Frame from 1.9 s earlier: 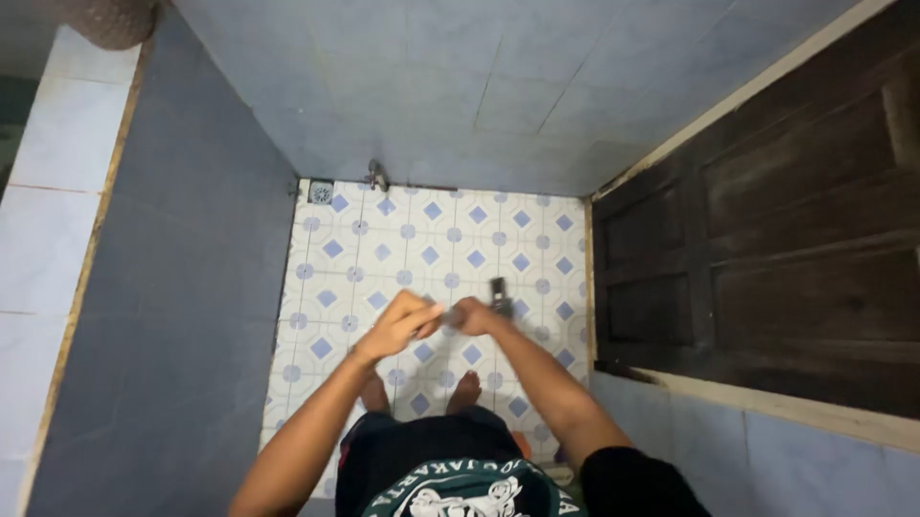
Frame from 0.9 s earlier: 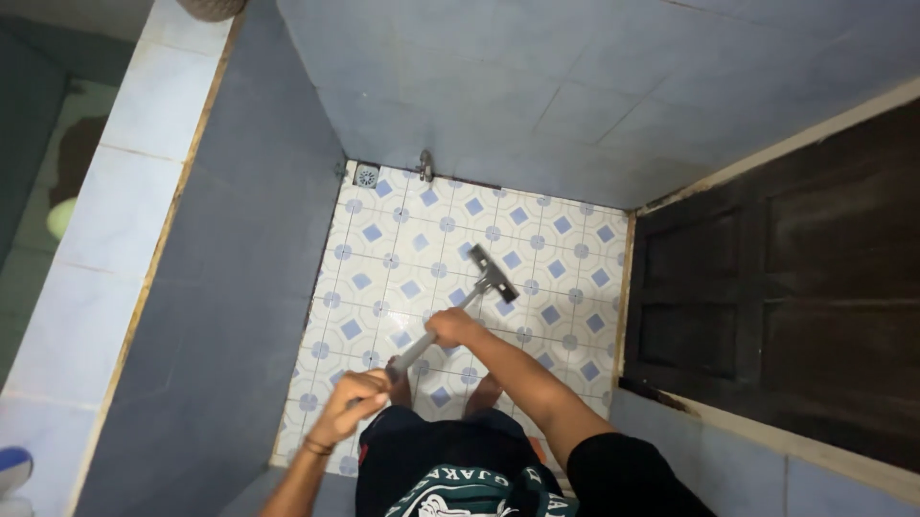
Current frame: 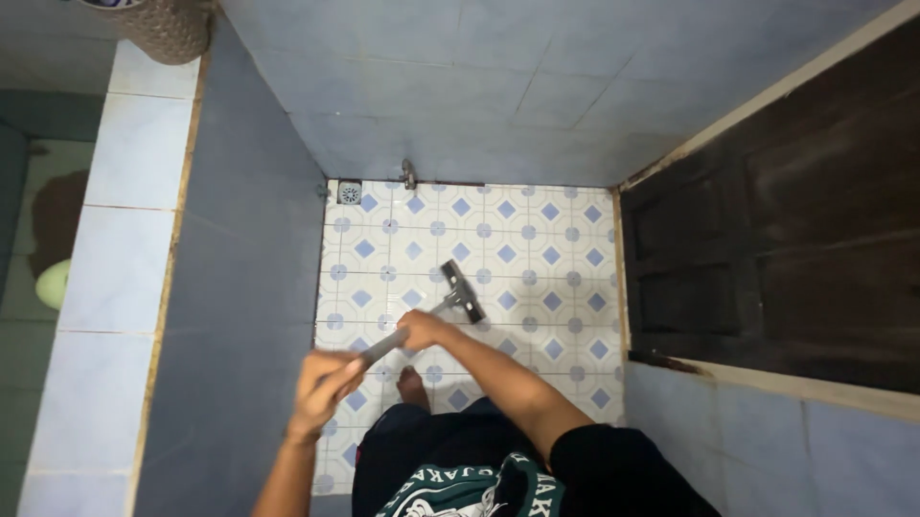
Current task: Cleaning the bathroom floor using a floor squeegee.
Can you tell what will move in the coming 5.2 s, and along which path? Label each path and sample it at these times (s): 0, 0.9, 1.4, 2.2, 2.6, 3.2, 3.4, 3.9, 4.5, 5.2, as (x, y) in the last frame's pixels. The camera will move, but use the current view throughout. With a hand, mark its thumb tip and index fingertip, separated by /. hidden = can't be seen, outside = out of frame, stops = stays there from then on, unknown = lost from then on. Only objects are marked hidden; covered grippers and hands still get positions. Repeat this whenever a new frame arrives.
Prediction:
grey long-handled floor squeegee: (415, 327) (505, 271) (552, 240) (391, 300) (325, 283) (275, 255) (245, 246) (247, 265) (262, 269) (257, 263)
left hand: (353, 361)/(336, 394) (461, 306)/(454, 332) (521, 251)/(513, 278) (403, 308)/(396, 340) (114, 435)/(174, 453) (296, 210)/(310, 220) (248, 216)/(265, 235) (191, 238)/(220, 257) (213, 223)/(231, 247) (243, 224)/(256, 236)
right hand: (397, 347)/(400, 342) (491, 290)/(491, 287) (530, 264)/(527, 259) (386, 325)/(389, 319) (365, 276)/(358, 270) (329, 226)/(322, 226) (330, 184)/(312, 172) (310, 140)/(318, 153) (318, 140)/(341, 142) (298, 124)/(325, 125)

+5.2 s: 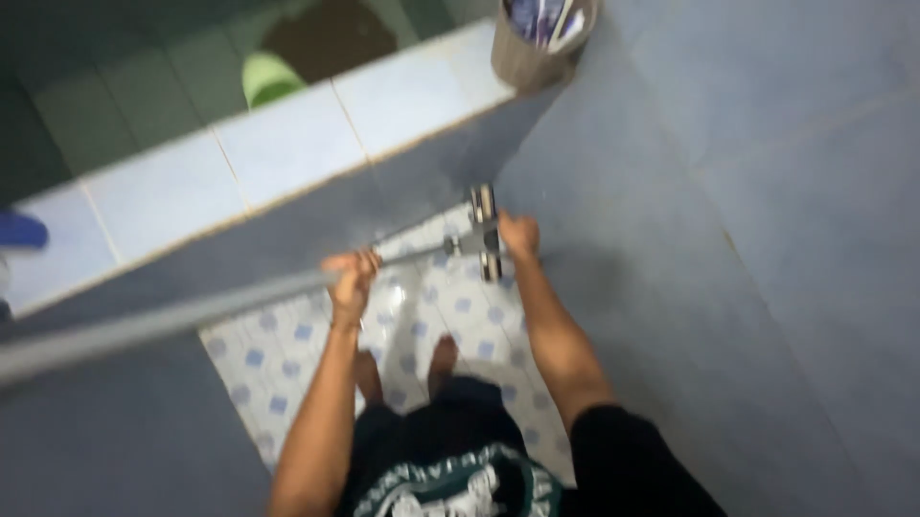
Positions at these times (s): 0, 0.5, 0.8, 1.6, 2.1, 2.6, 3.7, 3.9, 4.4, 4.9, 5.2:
grey long-handled floor squeegee: (345, 270) (344, 272) (340, 280) (303, 284) (328, 287) (358, 277) (293, 301) (300, 302) (338, 304) (361, 276) (363, 291)
left hand: (364, 270)/(360, 284) (346, 270)/(342, 290) (318, 277)/(316, 301) (199, 293)/(241, 305) (261, 273)/(270, 312) (316, 267)/(323, 301) (189, 290)/(213, 337) (202, 295)/(225, 341) (272, 300)/(284, 338) (315, 269)/(327, 303) (314, 279)/(324, 317)
right hand: (499, 207)/(514, 224) (511, 205)/(520, 220) (510, 204)/(518, 220) (488, 219)/(483, 230) (506, 225)/(512, 239) (500, 224)/(509, 244) (499, 224)/(503, 237) (497, 224)/(498, 238) (513, 223)/(520, 242) (503, 210)/(516, 223) (502, 218)/(513, 231)

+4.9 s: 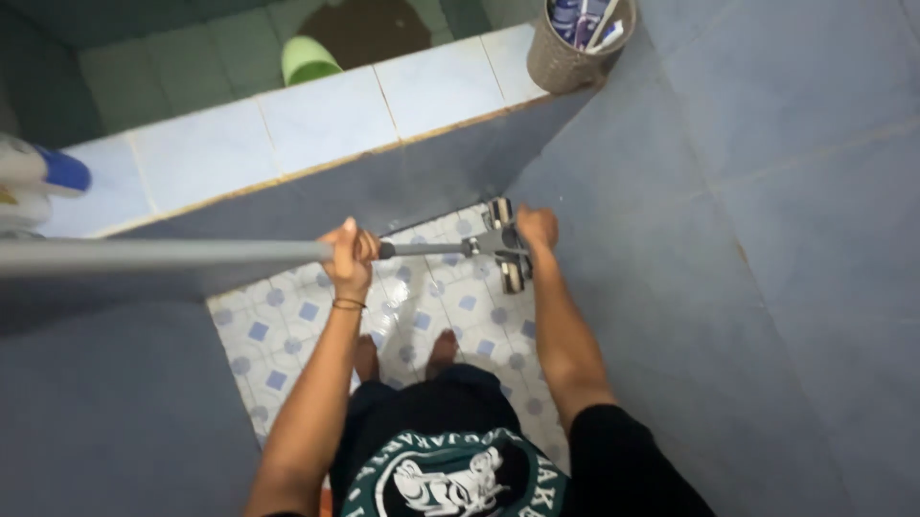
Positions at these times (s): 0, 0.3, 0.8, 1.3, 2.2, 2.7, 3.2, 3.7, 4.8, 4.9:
grey long-handled floor squeegee: (384, 250) (385, 264) (356, 289) (376, 310) (438, 436) outside outside outside outside outside
left hand: (348, 231)/(355, 265) (347, 239)/(352, 276) (297, 263)/(305, 309) (341, 277)/(332, 316) (404, 478)/(392, 470) outside outside outside (351, 516)/(340, 506) outside/(341, 512)
right hand: (522, 205)/(533, 220) (521, 213)/(530, 228) (515, 237)/(521, 251) (472, 277)/(475, 259) (450, 426)/(453, 425) outside outside outside (396, 508)/(400, 504) (402, 515)/(405, 510)

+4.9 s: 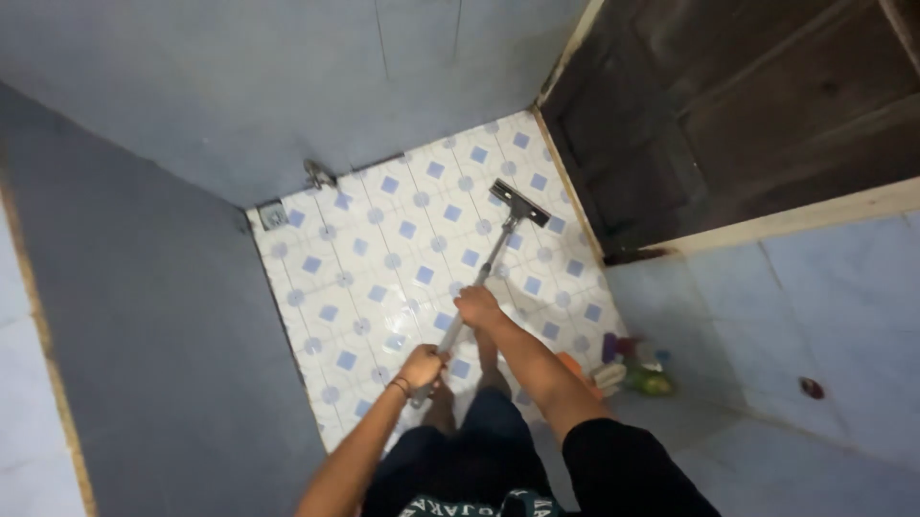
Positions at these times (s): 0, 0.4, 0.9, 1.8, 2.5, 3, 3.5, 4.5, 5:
grey long-handled floor squeegee: (483, 273) (454, 279) (369, 294) (377, 283) (369, 309) (399, 265) (366, 300) (463, 230) (477, 218)
left hand: (448, 353)/(446, 364) (424, 358)/(424, 373) (325, 385)/(329, 396) (344, 364)/(348, 374) (341, 409)/(345, 406) (391, 342)/(388, 343) (321, 397)/(320, 386) (438, 311)/(435, 294) (450, 284)/(446, 275)
right hand: (459, 305)/(457, 302) (439, 319)/(433, 310) (354, 340)/(349, 332) (377, 328)/(358, 319) (367, 352)/(352, 350) (411, 311)/(389, 301) (390, 330)/(365, 312) (450, 277)/(437, 270) (462, 251)/(455, 246)

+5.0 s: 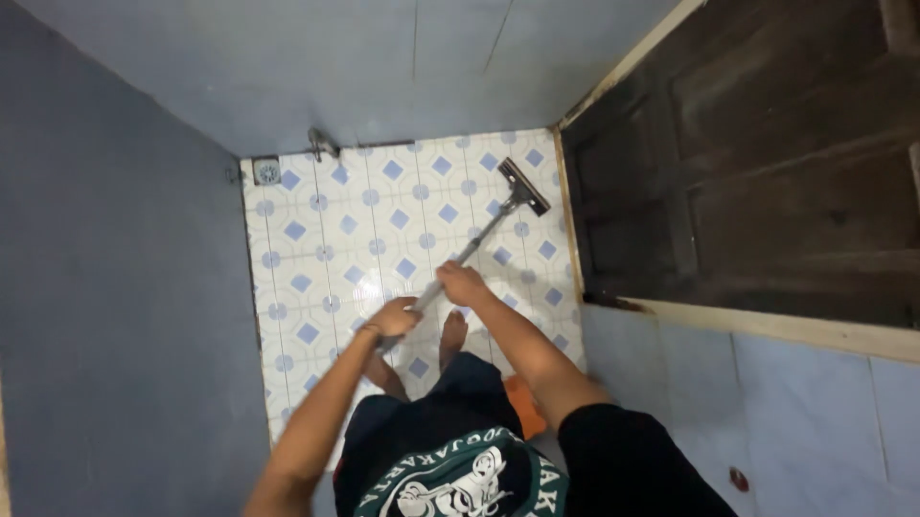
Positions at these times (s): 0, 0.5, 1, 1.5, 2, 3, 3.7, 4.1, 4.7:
grey long-handled floor squeegee: (466, 254) (348, 332) (422, 288) (470, 264) (361, 329) (479, 309) (352, 346) (380, 361) (453, 307)
left hand: (421, 315)/(421, 302) (262, 428)/(270, 405) (365, 362)/(369, 345) (420, 325)/(424, 311) (243, 425)/(266, 382) (405, 370)/(415, 341) (235, 418)/(261, 379) (279, 433)/(304, 399) (374, 345)/(384, 322)
right hand: (443, 283)/(437, 276) (321, 373)/(316, 368) (395, 318)/(387, 315) (440, 298)/(442, 286) (312, 374)/(309, 358) (442, 337)/(441, 323) (308, 380)/(305, 354) (331, 389)/(335, 383) (420, 318)/(418, 313)

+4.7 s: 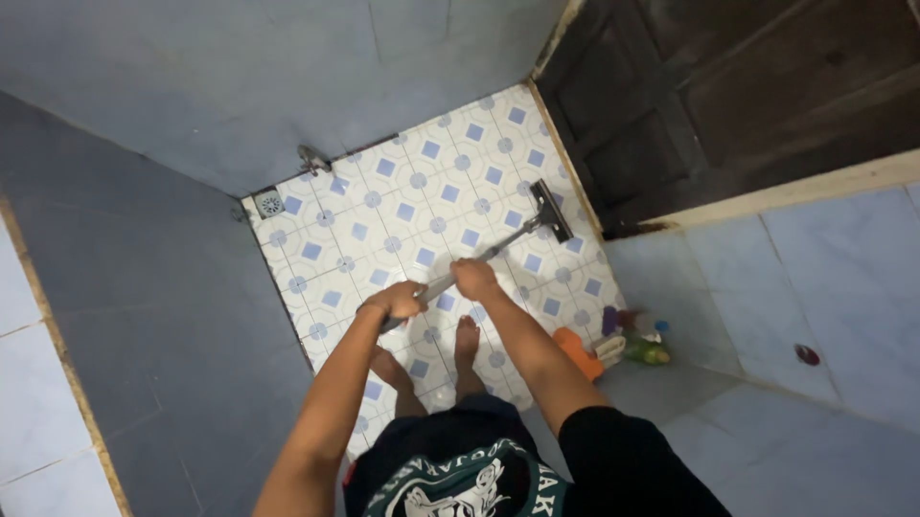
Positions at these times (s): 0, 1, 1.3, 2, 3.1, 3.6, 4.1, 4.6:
grey long-handled floor squeegee: (486, 256) (401, 338) (404, 326) (413, 323) (419, 284) (399, 317) (442, 236) (388, 304)
left hand: (423, 308)/(425, 287) (369, 451)/(365, 421) (366, 446)/(362, 417) (387, 445)/(387, 425) (392, 402)/(389, 384) (362, 435)/(359, 435) (416, 316)/(414, 320) (332, 412)/(332, 408)
right hand: (458, 276)/(454, 272) (391, 385)/(380, 384) (396, 364)/(390, 360) (404, 363)/(405, 360) (417, 309)/(413, 306) (394, 347)/(393, 345) (443, 263)/(437, 252) (380, 340)/(378, 333)

